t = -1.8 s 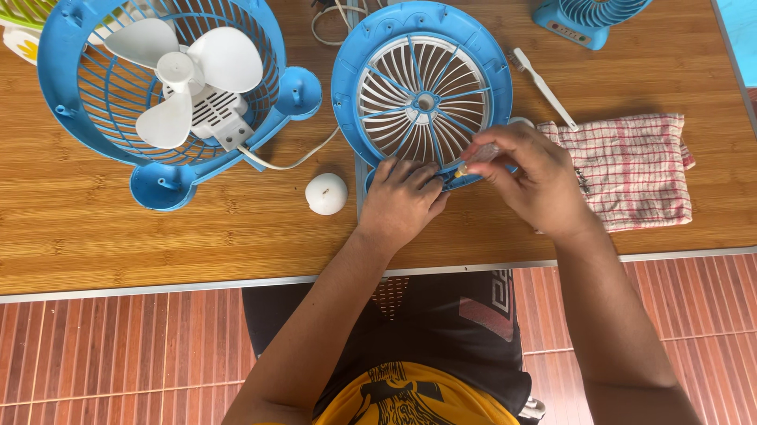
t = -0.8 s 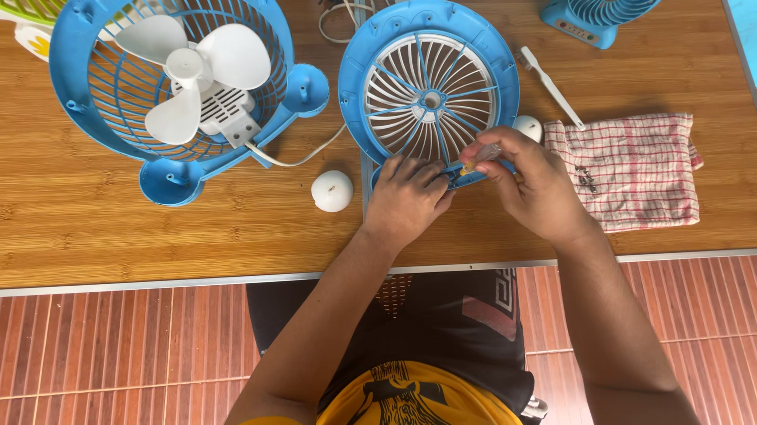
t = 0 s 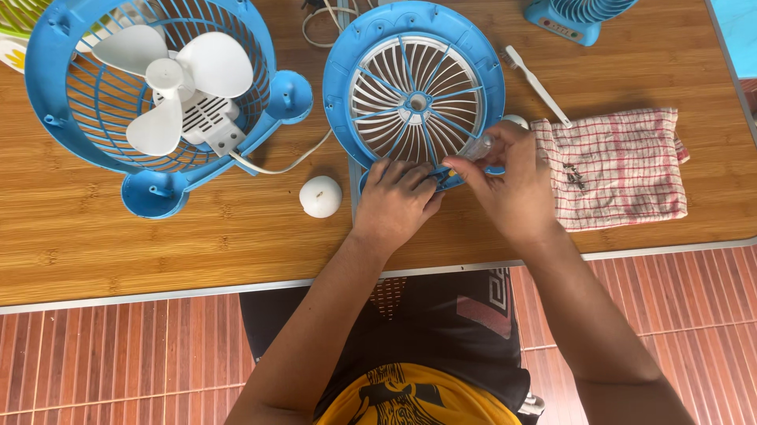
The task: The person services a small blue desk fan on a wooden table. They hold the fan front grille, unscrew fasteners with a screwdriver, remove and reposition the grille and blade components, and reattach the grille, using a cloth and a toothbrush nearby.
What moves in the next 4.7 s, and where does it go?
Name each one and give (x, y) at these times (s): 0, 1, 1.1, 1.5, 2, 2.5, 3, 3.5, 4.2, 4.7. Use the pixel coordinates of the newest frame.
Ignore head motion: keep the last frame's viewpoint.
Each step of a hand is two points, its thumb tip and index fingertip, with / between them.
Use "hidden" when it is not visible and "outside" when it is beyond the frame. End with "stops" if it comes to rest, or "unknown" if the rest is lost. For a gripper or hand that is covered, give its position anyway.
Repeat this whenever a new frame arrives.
blue and white fan front grille: (416, 98) (416, 97) (416, 97) (416, 97) (412, 96) (412, 98) (417, 96) (505, 49) (401, 102) (403, 97)
clear-handled screwdriver: (465, 159) (563, 151) (568, 153) hidden hidden hidden (570, 174) stops
white round plastic cap: (516, 123) (516, 123) (516, 123) (516, 123) (526, 115) (528, 128) (532, 127) (643, 96) (441, 199) (449, 195)
left hand: (436, 196)/(429, 188) (438, 193)/(436, 185) (437, 191)/(434, 187) (438, 193)/(434, 186) (436, 188)/(428, 180) (436, 187)/(427, 179) (442, 194)/(433, 178) (449, 173)/(422, 112) (402, 164)/(391, 150) (393, 163)/(374, 166)
right hand: (449, 162)/(489, 127) (549, 133)/(576, 107) (549, 139)/(573, 113) (540, 136)/(547, 103) (517, 137)/(532, 92) (516, 127)/(519, 111) (512, 128)/(521, 105) (595, 90)/(642, 65) (412, 212)/(419, 191) (428, 208)/(453, 166)

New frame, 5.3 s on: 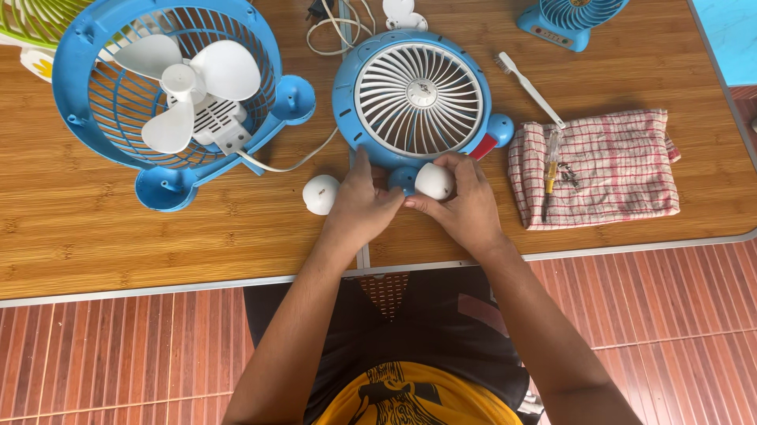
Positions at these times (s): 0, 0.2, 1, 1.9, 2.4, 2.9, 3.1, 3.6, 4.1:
white round plastic cap: (434, 181) (431, 179) (410, 183) (404, 187) (407, 176) (481, 153) (504, 139) (500, 142) (494, 142)
left hand: (400, 184)/(368, 150) (407, 205)/(390, 160) (423, 205)/(410, 163) (398, 206)/(413, 177) (421, 207)/(405, 159) (466, 201)/(458, 134) (446, 200)/(441, 136) (437, 190)/(435, 143) (437, 190)/(435, 145)
right hand: (406, 205)/(442, 161) (413, 193)/(440, 158) (451, 190)/(452, 143) (447, 185)/(446, 145) (440, 186)/(439, 152) (487, 170)/(486, 134) (503, 158)/(515, 122) (487, 158)/(509, 125) (494, 133)/(508, 119)

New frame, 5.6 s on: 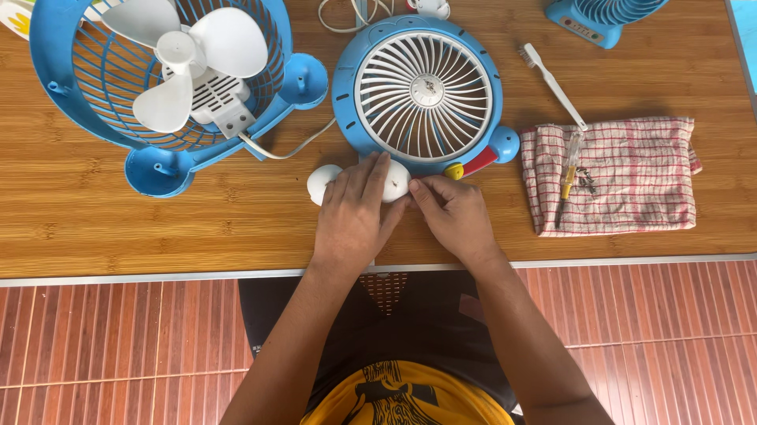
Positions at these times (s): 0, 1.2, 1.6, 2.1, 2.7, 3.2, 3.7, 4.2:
white round plastic cap: (324, 184) (324, 184) (334, 179) (419, 180) (531, 142) (514, 133) (506, 137) (504, 141)
left hand: (407, 202)/(383, 154) (409, 209)/(394, 163) (377, 204)/(352, 157) (426, 211)/(405, 140) (449, 193)/(441, 116) (447, 188)/(443, 124) (446, 187)/(442, 125) (452, 195)/(460, 141)
right hand: (413, 185)/(412, 185) (445, 162)/(446, 165) (446, 160)/(447, 163) (427, 197)/(437, 153) (518, 165)/(542, 120) (507, 157)/(519, 110) (503, 160)/(508, 117) (496, 165)/(506, 120)

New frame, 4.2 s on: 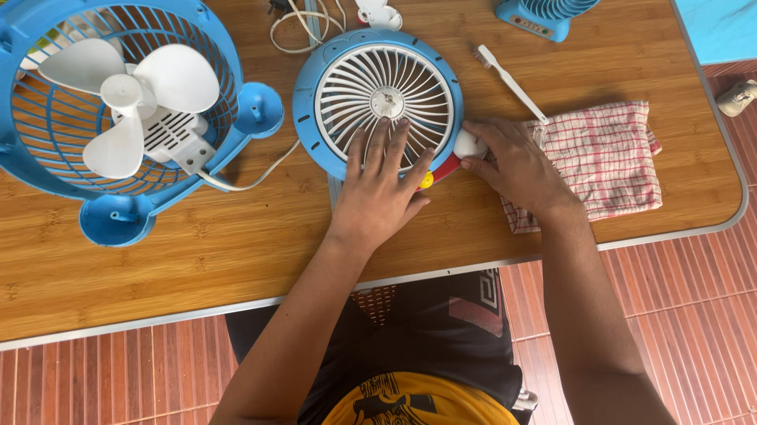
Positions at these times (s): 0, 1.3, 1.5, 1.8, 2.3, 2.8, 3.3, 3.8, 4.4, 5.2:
blue and white fan front grille: (382, 107) (442, 54) (438, 46) (374, 99) (377, 113) (388, 106) (391, 107) (391, 105) stops
white round plastic cap: hidden (422, 177) (463, 172) hidden hidden hidden hidden hidden hidden hidden
white round plastic cap: (468, 144) (542, 93) (503, 105) (381, 180) (364, 207) (359, 208) hidden hidden hidden hidden
red and white checkered cloth: (582, 163) (566, 163) stops
small metal screw: hidden hidden hidden hidden hidden hidden hidden hidden (542, 183) (459, 178)
left hand: (425, 203)/(425, 149) (422, 172)/(404, 117) (416, 170)/(378, 112) (353, 163)/(328, 121) (348, 182)/(323, 142) (346, 175)/(324, 138) (320, 173)/(307, 144) (465, 214)/(471, 172) (473, 192)/(476, 153) (448, 201)/(438, 172)
right hand: (463, 169)/(468, 124) (510, 87)/(577, 44) (463, 117)/(525, 64) (369, 188)/(383, 161) (356, 212)/(365, 184) (362, 216)/(360, 191) (464, 196)/(470, 154) (509, 187)/(518, 165) (556, 194)/(560, 183) (480, 187)/(470, 169)

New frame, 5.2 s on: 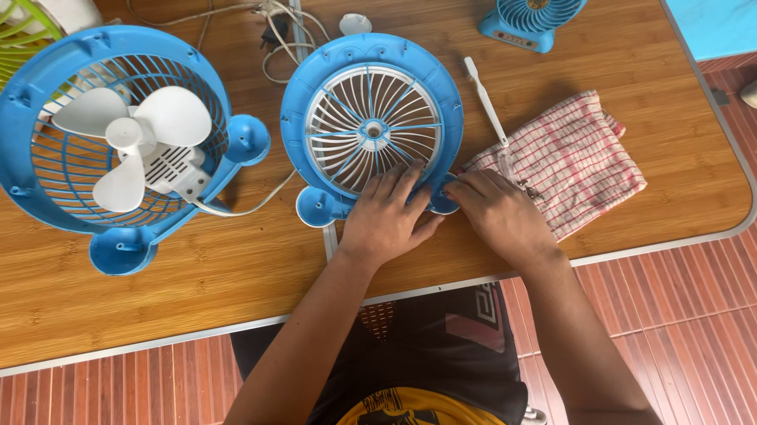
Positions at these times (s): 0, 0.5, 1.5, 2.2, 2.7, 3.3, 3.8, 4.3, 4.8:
clear-handled screwdriver: (506, 168) (506, 168) hidden (494, 181) (534, 155) (500, 170) (481, 174) (462, 169) (467, 170)
left hand: (436, 217)/(424, 189) (437, 217)/(421, 189) (437, 217)/(420, 190) (440, 216)/(422, 187) (439, 218)/(442, 181) (441, 220)/(440, 184) (440, 219)/(438, 184) (439, 217)/(432, 188) (439, 216)/(430, 181)
right hand: (464, 202)/(453, 186) (454, 201)/(445, 185) (472, 182)/(479, 165) (497, 188)/(505, 172) (523, 158)/(565, 126) (497, 175)/(539, 144) (467, 178)/(501, 143) (461, 176)/(463, 138) (459, 173)/(475, 128)

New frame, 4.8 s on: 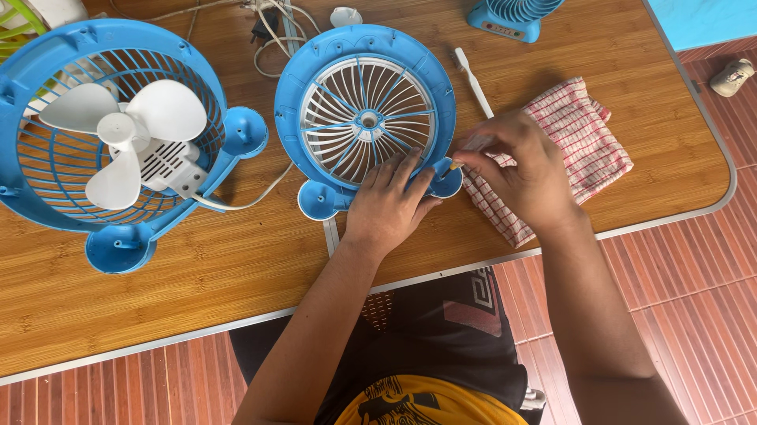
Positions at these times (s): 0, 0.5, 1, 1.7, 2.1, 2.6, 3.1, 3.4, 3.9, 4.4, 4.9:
clear-handled screwdriver: (466, 155) (468, 154) (473, 155) (460, 158) (471, 156) (468, 152) (463, 151) (468, 156) (464, 155) (460, 151) (574, 141)
right hand: (458, 158)/(474, 112) (454, 156)/(495, 111) (457, 155)/(497, 115) (463, 160)/(467, 125) (458, 155)/(487, 122) (455, 154)/(480, 119) (459, 151)/(471, 119) (460, 157)/(491, 127) (461, 163)/(480, 129) (455, 145)/(480, 119) (562, 127)/(581, 100)

